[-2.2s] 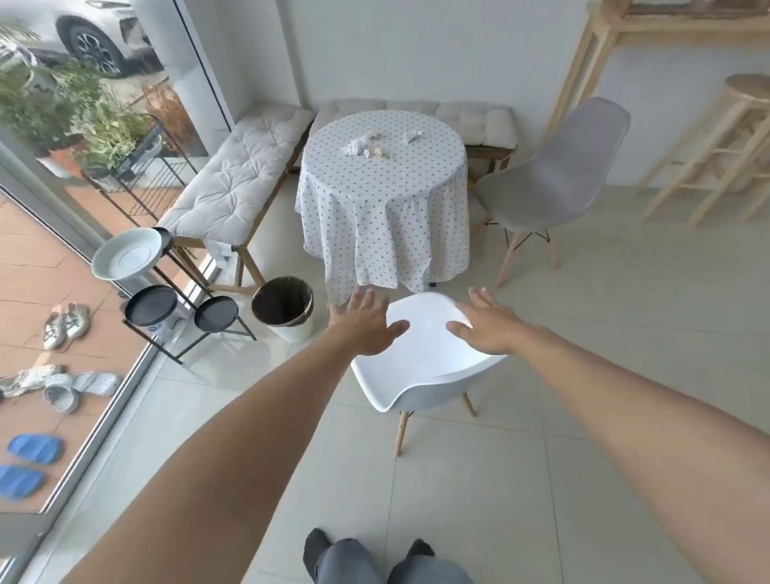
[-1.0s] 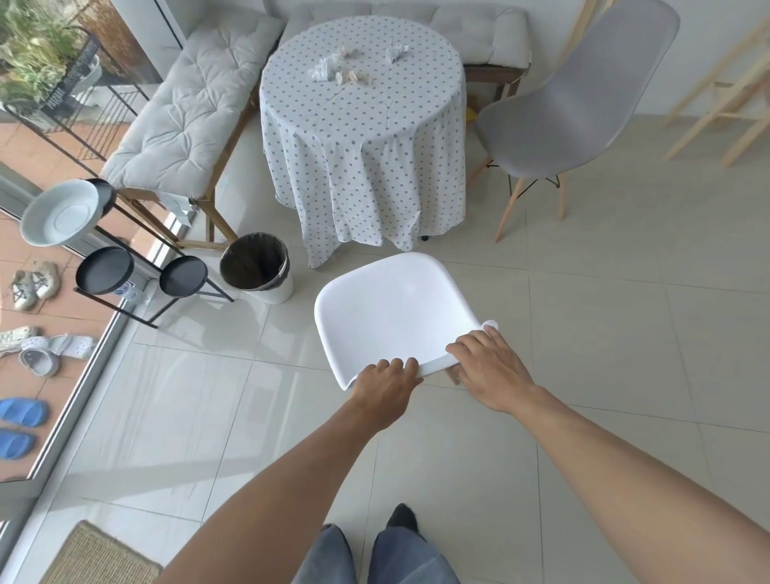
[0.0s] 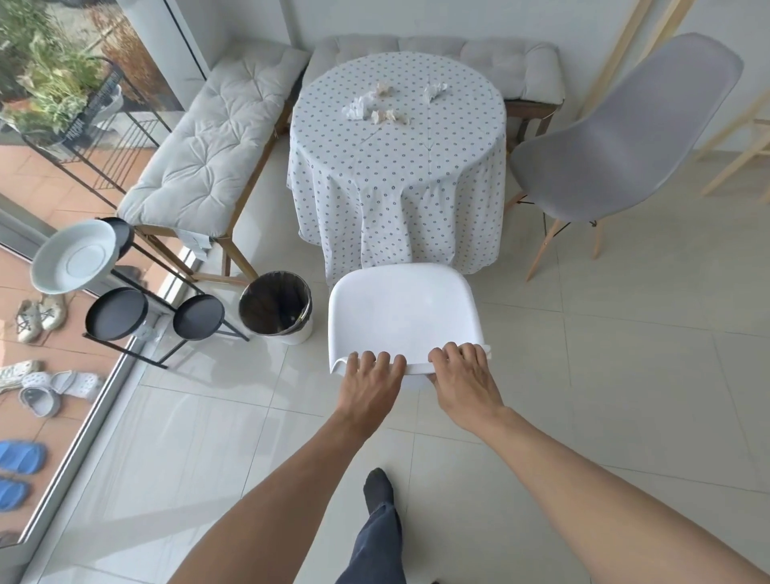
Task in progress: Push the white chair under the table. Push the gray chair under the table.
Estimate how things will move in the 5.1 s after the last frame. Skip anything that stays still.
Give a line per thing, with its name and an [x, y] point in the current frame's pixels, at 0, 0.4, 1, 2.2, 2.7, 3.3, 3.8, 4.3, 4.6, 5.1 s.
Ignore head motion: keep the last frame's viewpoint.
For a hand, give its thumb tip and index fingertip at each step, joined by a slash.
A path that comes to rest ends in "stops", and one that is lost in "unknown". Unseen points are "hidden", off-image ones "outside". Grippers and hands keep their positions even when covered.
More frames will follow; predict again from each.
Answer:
white chair: [405, 323] [398, 281] [391, 235] [399, 245] stops
left hand: [371, 377]/[385, 379] [354, 309]/[367, 312] [345, 234]/[358, 234] [473, 178]/[464, 142] [651, 95]/[636, 51] [657, 18]/outside [639, 16]/outside [697, 39]/[659, 26] [728, 46]/[693, 39] [742, 57]/[715, 61]
right hand: [437, 373]/[443, 370] [415, 312]/[422, 310] [395, 241]/[402, 241] [532, 168]/[535, 142] [732, 77]/[729, 51] outside outside [704, 28]/[675, 24] [719, 24]/[690, 22] [722, 36]/[695, 39]

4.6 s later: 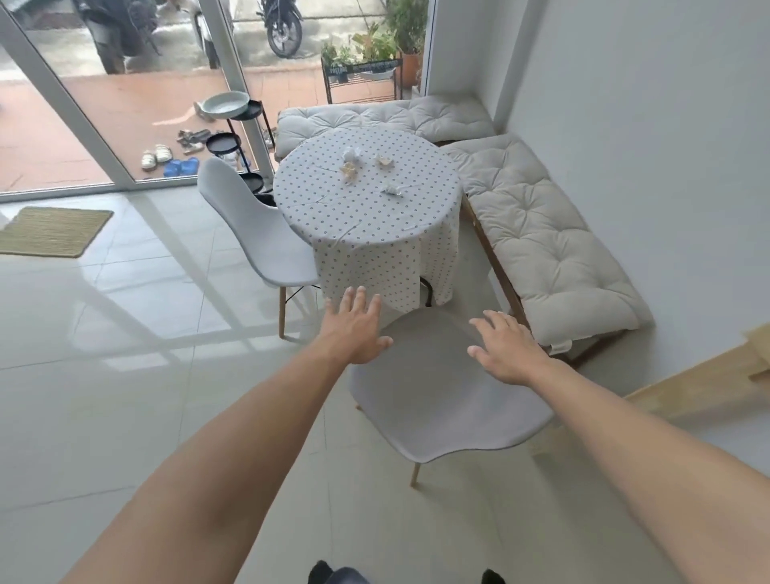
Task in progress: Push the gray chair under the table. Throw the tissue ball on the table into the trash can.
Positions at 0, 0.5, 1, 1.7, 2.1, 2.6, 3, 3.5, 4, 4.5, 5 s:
gray chair: [445, 391] [445, 391] [445, 391] [439, 375] [433, 357] [421, 325] [412, 302] [415, 291] [397, 302] stops
left hand: [390, 336]/[375, 290] [477, 415]/[444, 373] [549, 445]/[517, 411] [527, 422]/[510, 420] [499, 400]/[486, 395] [461, 350]/[448, 349] [437, 319]/[429, 315] [444, 302]/[438, 297] [431, 296]/[420, 288] [338, 251]/[333, 245] [289, 200]/[287, 192]
right hand: [471, 345]/[475, 319] [544, 403]/[532, 375] [554, 420]/[544, 401] [541, 413]/[535, 398] [513, 393]/[513, 379] [475, 345]/[479, 336] [454, 314]/[459, 309] [460, 296]/[466, 293] [452, 289]/[461, 290] [380, 246]/[394, 246] [337, 199]/[352, 198]

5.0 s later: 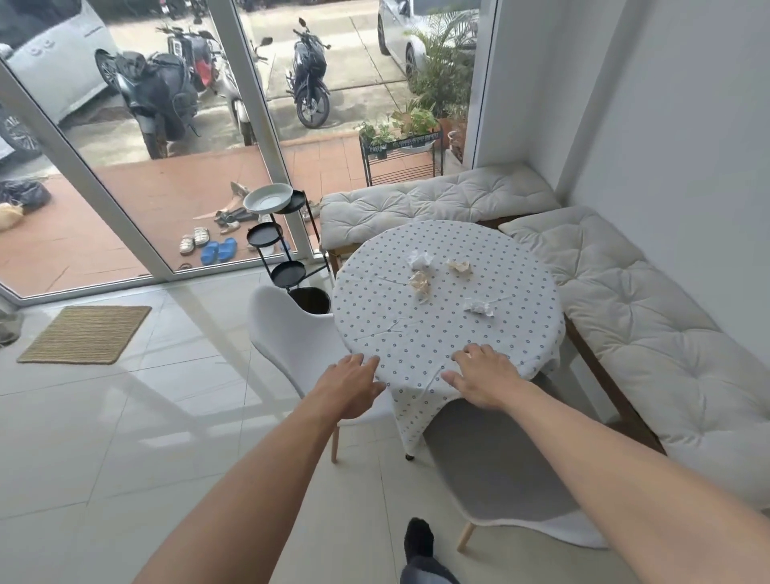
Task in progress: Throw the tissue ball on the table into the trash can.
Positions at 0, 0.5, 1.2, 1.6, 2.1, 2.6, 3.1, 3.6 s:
large white tissue ball: [420, 260] [420, 260] [420, 260] [420, 260] [420, 258] [419, 268] [400, 267] [344, 247]
small stained tissue ball: [460, 267] [460, 267] [460, 267] [460, 267] [458, 266] [457, 277] [449, 273] [398, 243]
small white tissue ball: [479, 309] [475, 308] [470, 305] [455, 268] [449, 265] [452, 276] [444, 272] [394, 242]
left hand: [382, 379]/[374, 359] [402, 292]/[399, 277] [424, 291]/[436, 279] [415, 283]/[425, 285] [414, 257]/[422, 254] [418, 262]/[432, 259] [399, 266]/[404, 267] [346, 246]/[351, 245]
right hand: [444, 371]/[457, 358] [455, 303]/[461, 294] [476, 315]/[466, 309] [461, 273]/[453, 267] [456, 272]/[450, 265] [458, 279]/[453, 277] [454, 278]/[445, 271] [404, 246]/[394, 242]

